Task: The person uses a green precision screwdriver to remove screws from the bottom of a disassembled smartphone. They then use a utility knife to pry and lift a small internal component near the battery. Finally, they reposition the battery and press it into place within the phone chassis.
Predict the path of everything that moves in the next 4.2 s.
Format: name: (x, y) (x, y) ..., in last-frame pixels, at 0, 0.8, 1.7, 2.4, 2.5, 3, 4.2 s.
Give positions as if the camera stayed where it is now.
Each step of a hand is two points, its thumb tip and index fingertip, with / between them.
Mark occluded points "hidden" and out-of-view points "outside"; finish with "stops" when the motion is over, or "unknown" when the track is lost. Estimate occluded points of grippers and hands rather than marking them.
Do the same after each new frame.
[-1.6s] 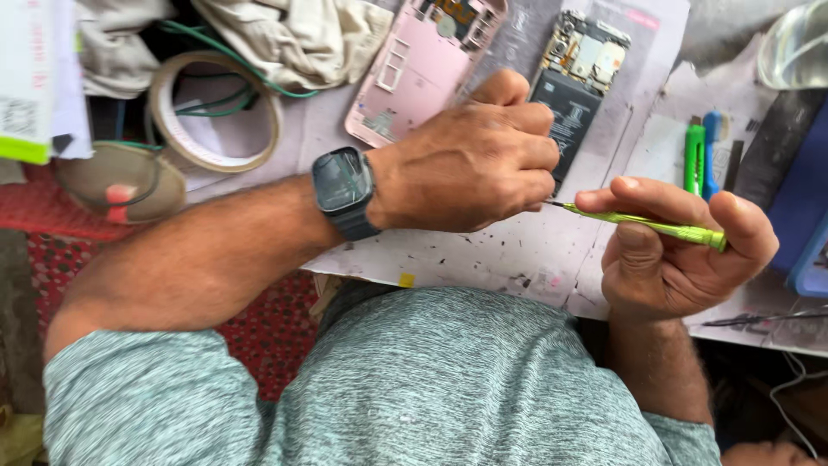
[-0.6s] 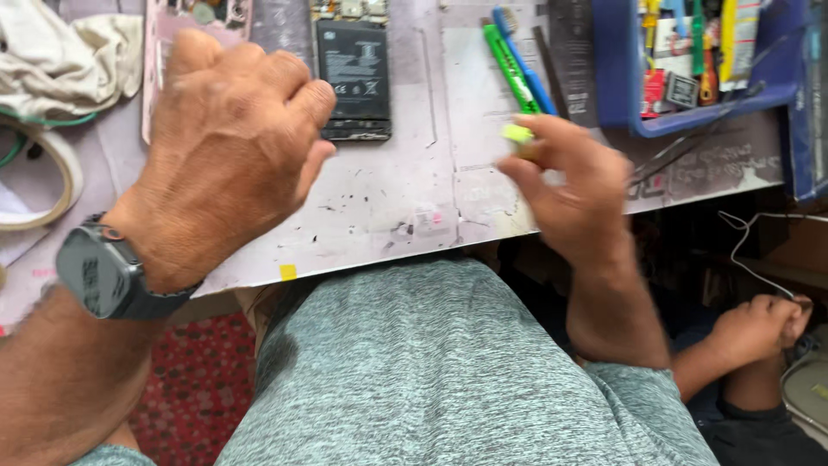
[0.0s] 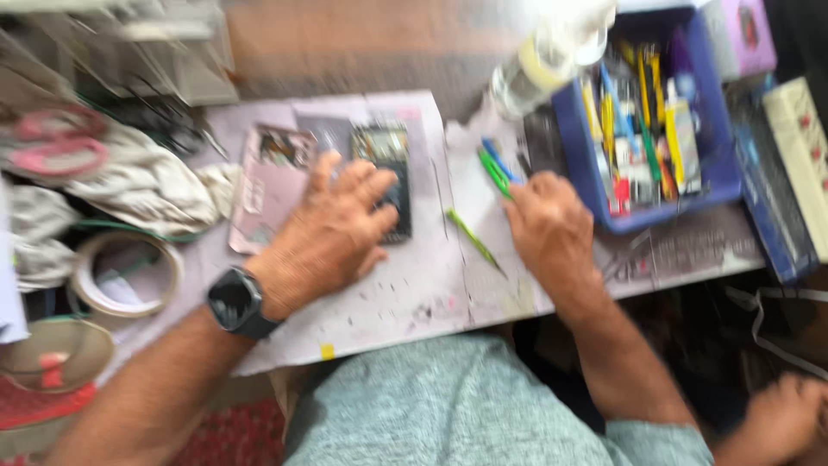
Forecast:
green utility knife: (499, 176) (453, 247) (441, 250) (438, 240) stops
left hand: (384, 257)/(389, 214) (377, 216)/(373, 200) (359, 253)/(368, 247) stops
right hand: (505, 204)/(510, 192) (461, 259)/(455, 233) (439, 254)/(437, 240) (438, 237)/(432, 229) (440, 238)/(434, 230) (442, 234)/(433, 225) (435, 235)/(429, 223)

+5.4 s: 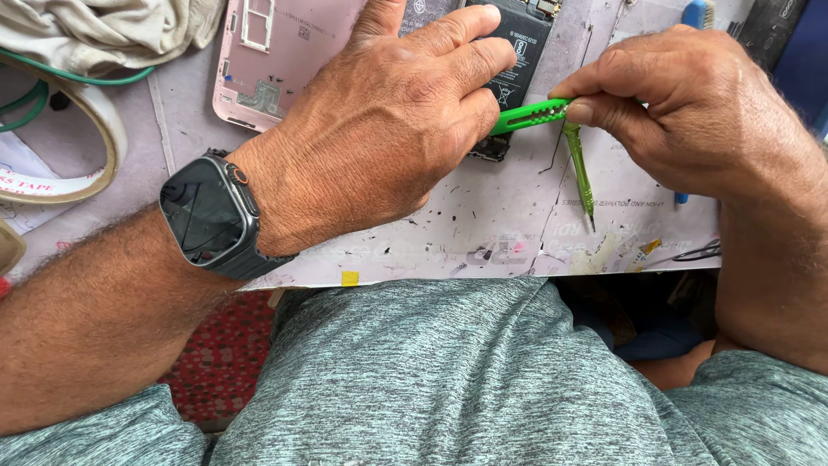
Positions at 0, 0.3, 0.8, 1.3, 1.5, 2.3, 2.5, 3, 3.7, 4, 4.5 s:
green utility knife: (543, 113) (546, 110) (604, 117) (652, 158) (651, 154) (647, 140) (650, 146) (674, 127) stops
small black speaker module: (488, 150) (488, 150) (485, 145) (495, 141) (514, 127) (343, 79) (348, 62) (387, 31) (315, 3) stops
left hand: (451, 128)/(459, 119) (460, 131)/(458, 125) (450, 138)/(452, 117) (458, 133)/(457, 122) (458, 112)/(447, 115) (291, 76)/(300, 74) (296, 60)/(304, 58) (394, 73)/(406, 53) (478, 114)/(499, 82) (472, 111)/(494, 60) (471, 152)/(478, 104)
right hand: (568, 119)/(565, 94) (565, 121)/(562, 96) (625, 124)/(636, 105) (645, 169)/(661, 157) (650, 169)/(662, 164) (609, 173)/(631, 170) (610, 174)/(635, 173) (607, 167)/(625, 159) (620, 127)/(641, 105) (602, 38)/outside outside

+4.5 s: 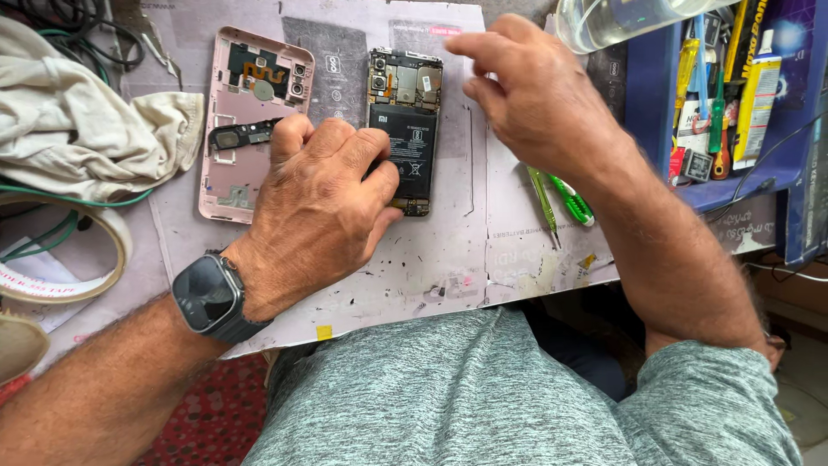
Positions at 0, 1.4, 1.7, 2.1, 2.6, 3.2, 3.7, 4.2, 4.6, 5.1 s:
opened smartphone with black battery: (402, 133) (402, 133) (402, 133) (402, 133) (402, 133) (402, 133) (404, 160) (412, 171) (415, 176) (420, 211)
thin black antenna cable: (471, 157) (469, 171) (468, 176) (446, 186) (421, 215) (415, 234) (469, 176) hidden hidden hidden
left hand: (396, 218)/(389, 181) (384, 228)/(373, 205) (381, 224)/(373, 202) (393, 206)/(396, 169) (395, 208)/(410, 193) (392, 190)/(386, 193) (408, 212)/(367, 147) (451, 232)/(379, 151) (423, 199)/(400, 171) (414, 229)/(411, 194)
right hand: (467, 80)/(455, 46) (444, 120)/(454, 119) (444, 120)/(462, 124) (437, 168)/(449, 172) (426, 200)/(420, 203) (420, 202)/(414, 185) (473, 169)/(468, 164) (472, 221)/(470, 221) (467, 232)/(465, 231) (507, 234)/(511, 222)

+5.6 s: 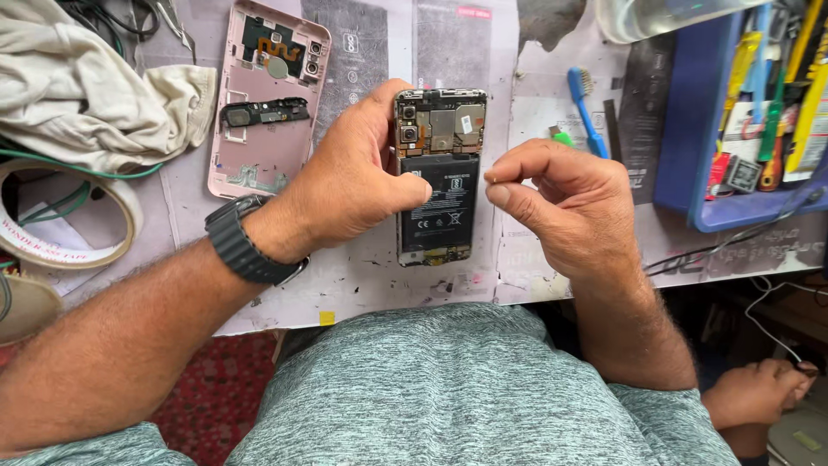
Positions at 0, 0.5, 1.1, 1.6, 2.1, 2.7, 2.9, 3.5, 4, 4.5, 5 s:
opened smartphone with black battery: (439, 177) (445, 181) (443, 197) (440, 201) (426, 207) (417, 208) (416, 208) (417, 215) (431, 208) (427, 211) (424, 211)
thin black antenna cable: hidden hidden (491, 212) (494, 220) (487, 225) (474, 228) (473, 228) (473, 227) (479, 228) (485, 229) (486, 229)
left hand: (426, 185)/(438, 124) (438, 175)/(421, 157) (437, 171)/(447, 145) (432, 166)/(445, 147) (426, 169)/(441, 164) (426, 176)/(434, 167) (426, 177)/(433, 168) (432, 182)/(437, 167) (430, 164)/(447, 152) (434, 168)/(450, 162) (438, 173)/(448, 163)
right hand: (492, 196)/(494, 173) (495, 185)/(496, 164) (489, 194)/(487, 176) (494, 194)/(493, 176) (479, 202)/(476, 185) (465, 206)/(473, 183) (465, 208)/(472, 184) (464, 205)/(471, 181) (478, 199)/(486, 175) (473, 196)/(483, 164) (471, 196)/(482, 159)

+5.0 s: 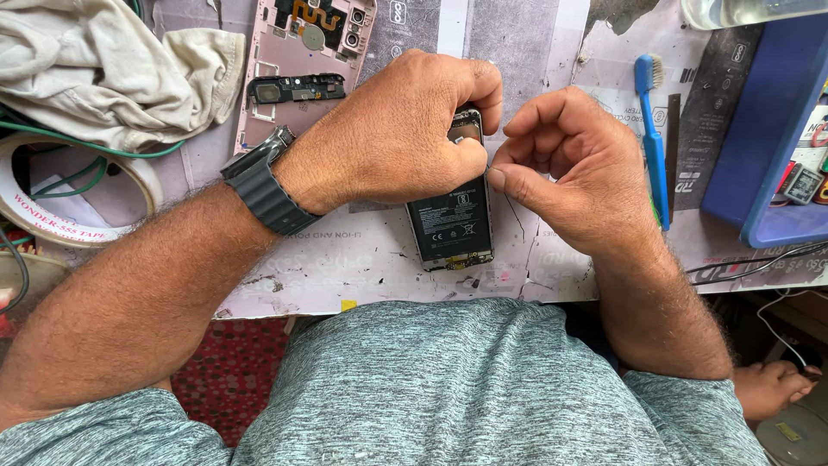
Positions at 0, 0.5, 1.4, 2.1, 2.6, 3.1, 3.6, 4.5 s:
thin black antenna cable: (512, 210) (509, 209) (499, 210) (505, 215) (504, 215) (503, 215) (501, 219) (490, 208)
left hand: (465, 146)/(476, 134) (467, 151)/(475, 135) (481, 163)/(470, 144) (472, 156)/(473, 137) (470, 157)/(471, 139) (471, 159)/(470, 138) (470, 159)/(464, 142) (470, 151)/(463, 135)
right hand: (497, 171)/(513, 129) (497, 167)/(512, 131) (492, 173)/(508, 136) (490, 174)/(505, 135) (487, 173)/(503, 136) (484, 173)/(500, 139) (490, 176)/(497, 139) (483, 197)/(497, 147)

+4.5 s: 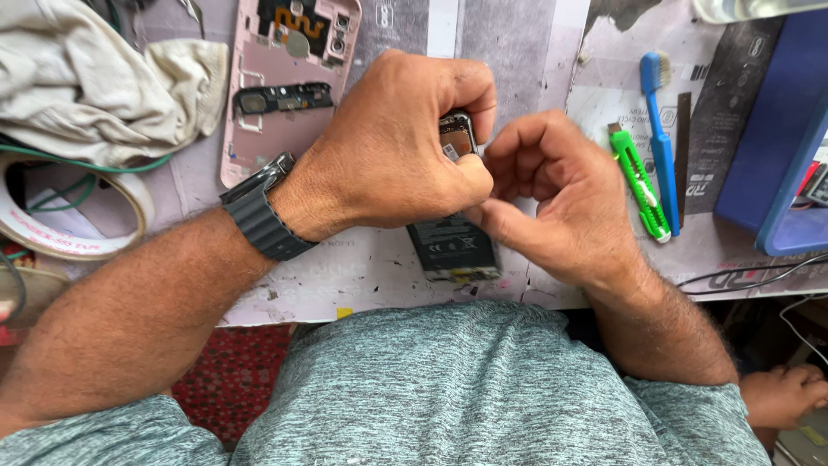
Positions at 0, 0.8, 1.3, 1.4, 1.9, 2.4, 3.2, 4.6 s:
opened smartphone with black battery: (446, 202) (473, 183) (474, 182) (475, 182) (475, 182) (475, 187) (480, 188) (473, 190)
left hand: (464, 161)/(456, 144) (477, 137)/(476, 126) (475, 137)/(481, 125) (474, 138)/(481, 123) (468, 134)/(486, 116) (465, 138)/(481, 118) (475, 145)/(489, 118) (471, 150)/(484, 120)
right hand: (478, 207)/(494, 154) (495, 174)/(507, 158) (498, 171)/(508, 165) (500, 173)/(510, 166) (503, 173)/(509, 167) (498, 177)/(510, 173) (505, 184)/(511, 178) (508, 178)/(509, 165)

